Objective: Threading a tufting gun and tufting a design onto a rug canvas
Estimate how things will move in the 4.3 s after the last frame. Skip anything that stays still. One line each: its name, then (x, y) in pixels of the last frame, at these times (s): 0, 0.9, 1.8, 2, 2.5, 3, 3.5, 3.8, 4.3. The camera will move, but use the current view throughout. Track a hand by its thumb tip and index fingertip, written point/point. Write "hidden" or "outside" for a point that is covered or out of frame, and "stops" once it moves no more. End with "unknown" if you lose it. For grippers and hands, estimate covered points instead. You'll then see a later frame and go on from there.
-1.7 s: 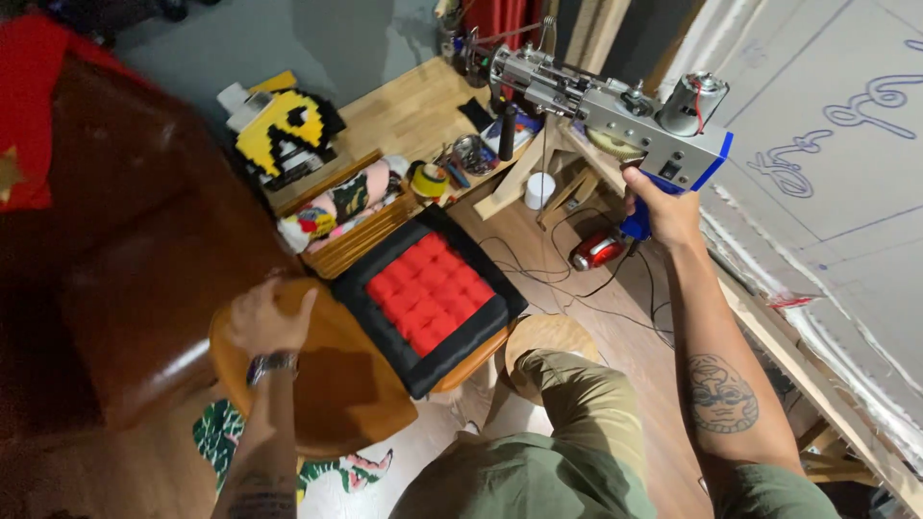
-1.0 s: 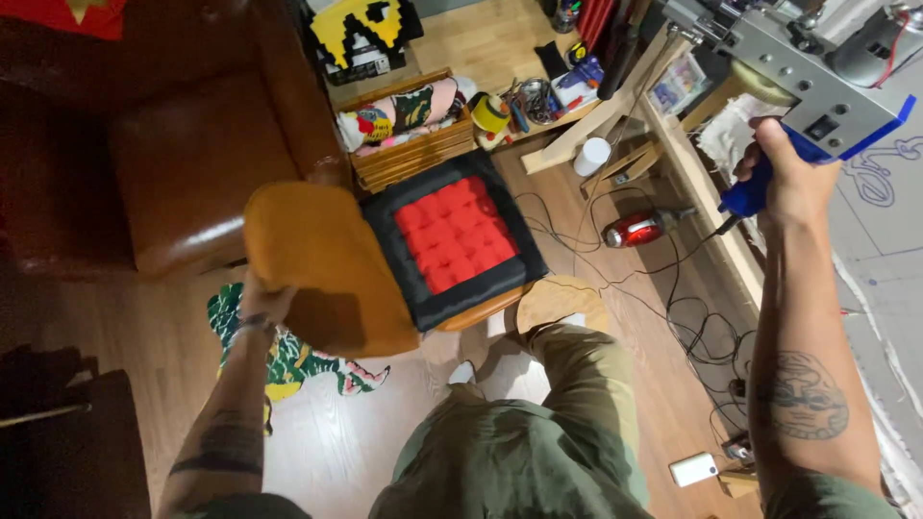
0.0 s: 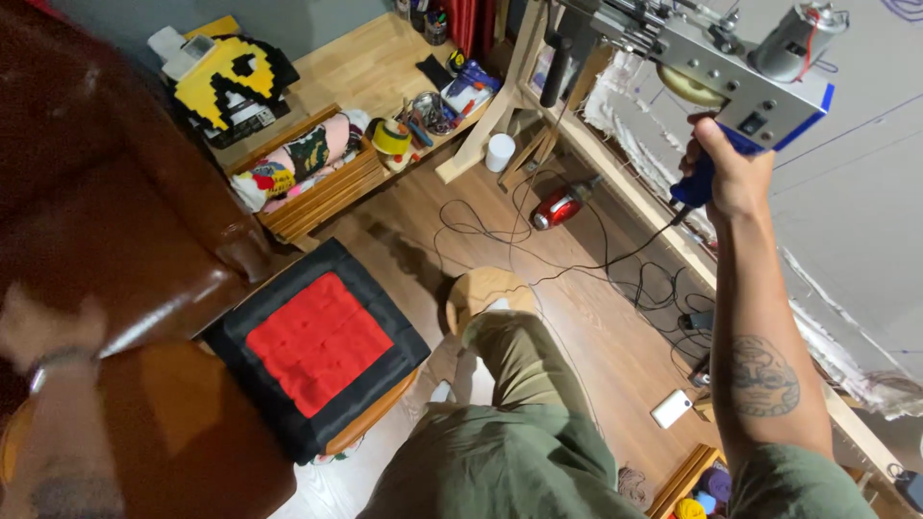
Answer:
silver and blue tufting gun: (714, 79) outside outside outside outside outside outside outside outside
brown yarn strand: (519, 116) (519, 116) outside outside outside outside outside outside outside
left hand: (92, 299)/(18, 290) outside outside outside outside outside outside outside outside
right hand: (697, 124)/(700, 122) outside/(853, 7) outside outside outside outside outside outside outside

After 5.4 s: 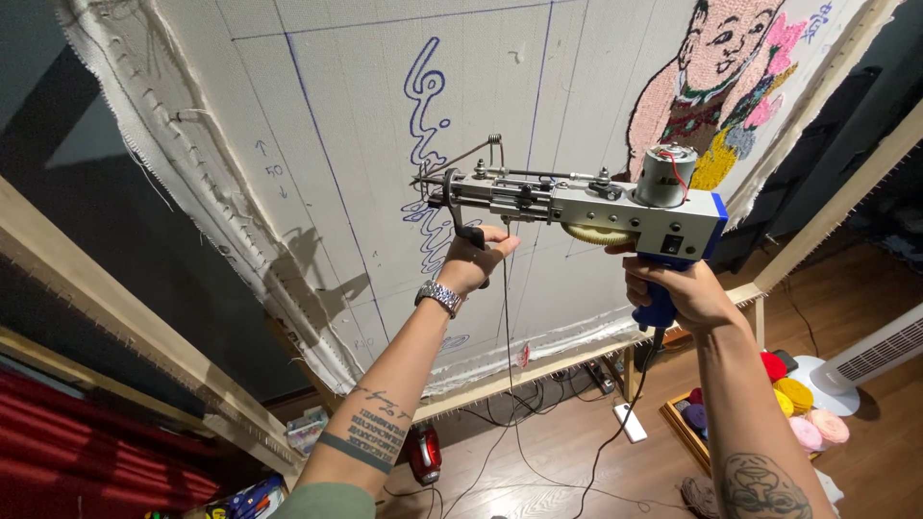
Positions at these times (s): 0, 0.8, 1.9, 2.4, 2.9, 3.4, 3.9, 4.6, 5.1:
silver and blue tufting gun: (609, 213) (608, 214) (595, 182) (580, 170) (567, 159) (578, 162) (579, 165) (568, 160) (565, 158)
brown yarn strand: (508, 303) (508, 306) (504, 276) (495, 272) (496, 270) (495, 272) (500, 276) (493, 270) (490, 270)
left hand: (521, 240)/(512, 237) (519, 236)/(520, 230) (489, 196)/(498, 198) (482, 184)/(496, 191) (472, 171)/(487, 181) (482, 175)/(494, 182) (481, 177)/(495, 184) (473, 172)/(486, 177) (471, 170)/(484, 178)
right hand: (626, 269)/(622, 262) (627, 269)/(628, 271) (611, 247)/(616, 255) (586, 241)/(591, 247) (572, 238)/(568, 227) (573, 238)/(574, 236) (571, 237)/(580, 244) (571, 238)/(568, 227) (569, 235)/(566, 226)

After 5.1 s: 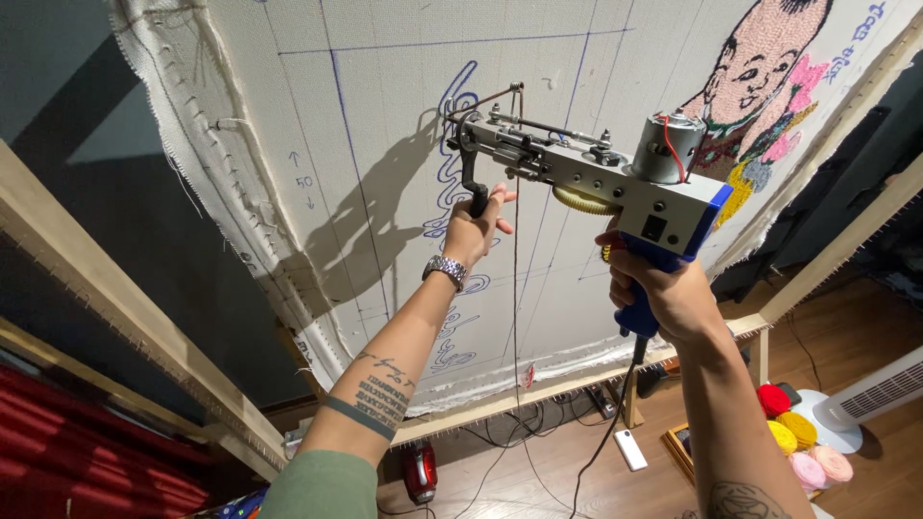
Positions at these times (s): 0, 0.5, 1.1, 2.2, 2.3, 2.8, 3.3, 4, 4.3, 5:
silver and blue tufting gun: (601, 183) (591, 179) (528, 176) (531, 169) (533, 168) (538, 174) (537, 166) (547, 161) (575, 176) (624, 186)
brown yarn strand: (515, 288) (514, 288) (492, 276) (488, 263) (497, 265) (510, 264) (501, 101) (510, 101) (519, 272) (533, 284)
left hand: (502, 189)/(514, 197) (497, 188)/(509, 195) (471, 167)/(480, 178) (466, 157)/(477, 170) (465, 158)/(476, 170) (463, 159)/(468, 175) (458, 158)/(460, 176) (461, 159)/(461, 179) (501, 199)/(503, 175) (545, 211)/(541, 201)
right hand: (607, 260)/(604, 250) (600, 255)/(594, 242) (542, 252)/(542, 265) (532, 239)/(522, 238) (530, 238)/(521, 227) (522, 242)/(517, 224) (513, 235)/(510, 225) (522, 237)/(517, 224) (564, 261)/(558, 236) (623, 275)/(617, 261)

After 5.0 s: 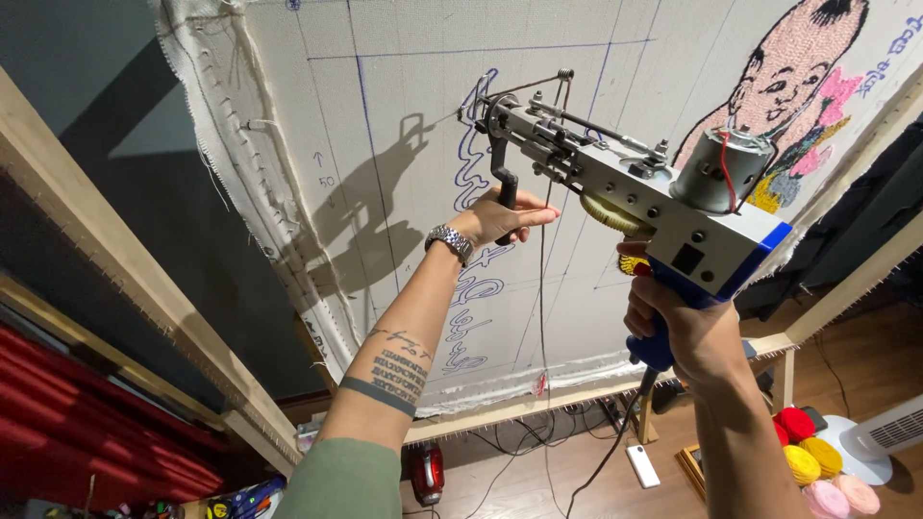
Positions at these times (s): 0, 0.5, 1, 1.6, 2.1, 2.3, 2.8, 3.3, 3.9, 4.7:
silver and blue tufting gun: (635, 195) (649, 193) (609, 192) (600, 188) (595, 185) (588, 185) (573, 182) (594, 195) (592, 192) (597, 197)
brown yarn strand: (542, 288) (539, 292) (521, 297) (521, 295) (519, 288) (522, 285) (511, 275) (525, 287) stops
left hand: (556, 217)/(553, 207) (562, 220)/(557, 213) (534, 241)/(532, 236) (530, 236)/(530, 229) (532, 231)/(530, 226) (532, 225)/(528, 218) (523, 205)/(519, 199) (535, 222)/(532, 212) stops
right hand: (628, 282)/(622, 268) (640, 279)/(639, 277) (613, 280)/(607, 256) (602, 273)/(596, 250) (597, 268)/(592, 251) (588, 266)/(583, 246) (569, 252)/(566, 238) (595, 274)/(592, 256) stops

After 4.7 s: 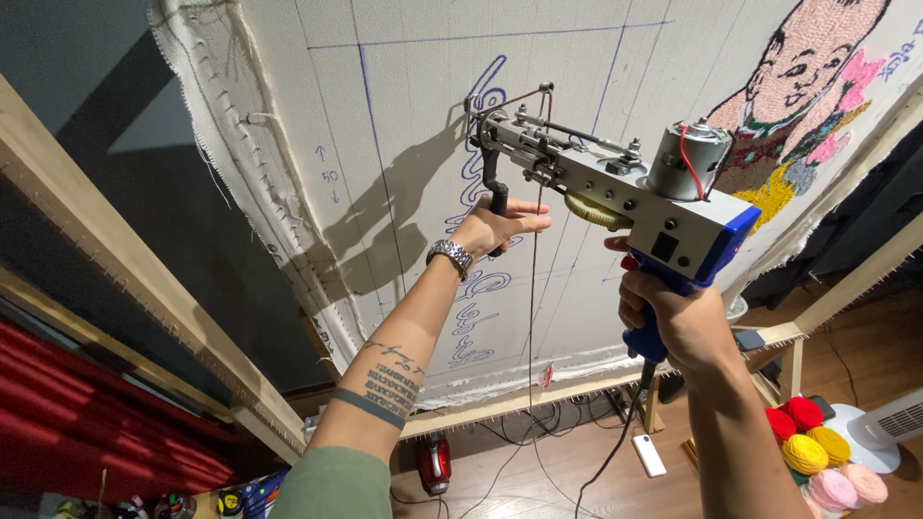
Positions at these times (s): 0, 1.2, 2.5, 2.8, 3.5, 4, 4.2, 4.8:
silver and blue tufting gun: (616, 192) (630, 189) (619, 186) (604, 178) (565, 172) (570, 168) (567, 164) (570, 154)
brown yarn strand: (532, 288) (538, 285) (542, 283) (531, 281) (517, 265) (521, 258) (523, 254) (536, 246)
left hand: (549, 223)/(547, 207) (550, 226)/(547, 209) (545, 219)/(540, 205) (541, 212)/(536, 201) (514, 185)/(511, 180) (511, 179)/(510, 176) (512, 178)/(510, 175) (510, 172)/(509, 166)
right hand: (618, 277)/(614, 260) (631, 274)/(629, 264) (624, 267)/(620, 252) (612, 262)/(605, 239) (571, 246)/(566, 234) (571, 249)/(562, 230) (571, 245)/(563, 227) (570, 234)/(562, 221)

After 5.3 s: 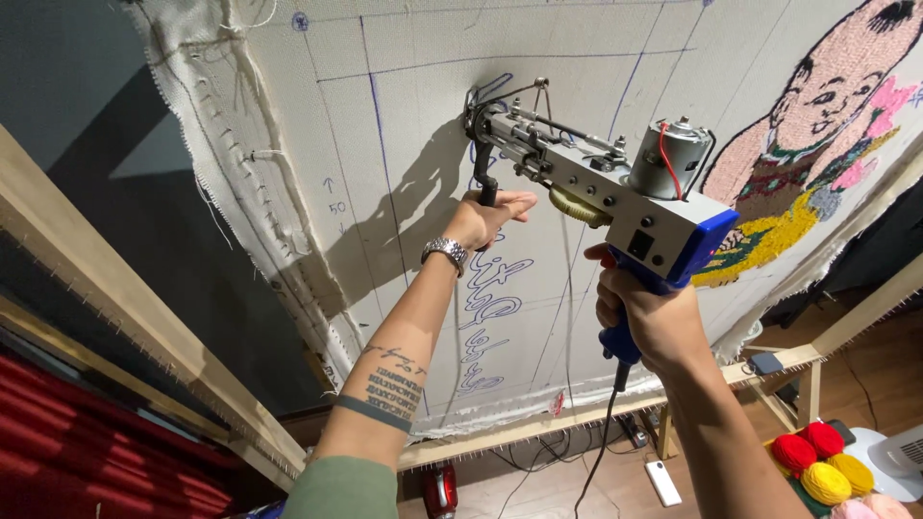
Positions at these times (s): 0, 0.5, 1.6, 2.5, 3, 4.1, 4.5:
silver and blue tufting gun: (601, 192) (607, 182) (690, 221) (707, 241) (742, 231) (671, 291) (546, 285)
brown yarn strand: (570, 281) (577, 276) (609, 319) (606, 336) (617, 343) (578, 369) (544, 332)
left hand: (530, 203)/(528, 198) (534, 197)/(529, 193) (597, 245)/(595, 217) (604, 261)/(607, 255) (618, 252)/(619, 255) (569, 282)/(571, 280) (501, 280)/(476, 301)
right hand: (602, 287)/(593, 266) (606, 277)/(601, 261) (705, 329)/(690, 293) (725, 339)/(726, 314) (761, 338)/(735, 290) (576, 435)/(573, 428) outside

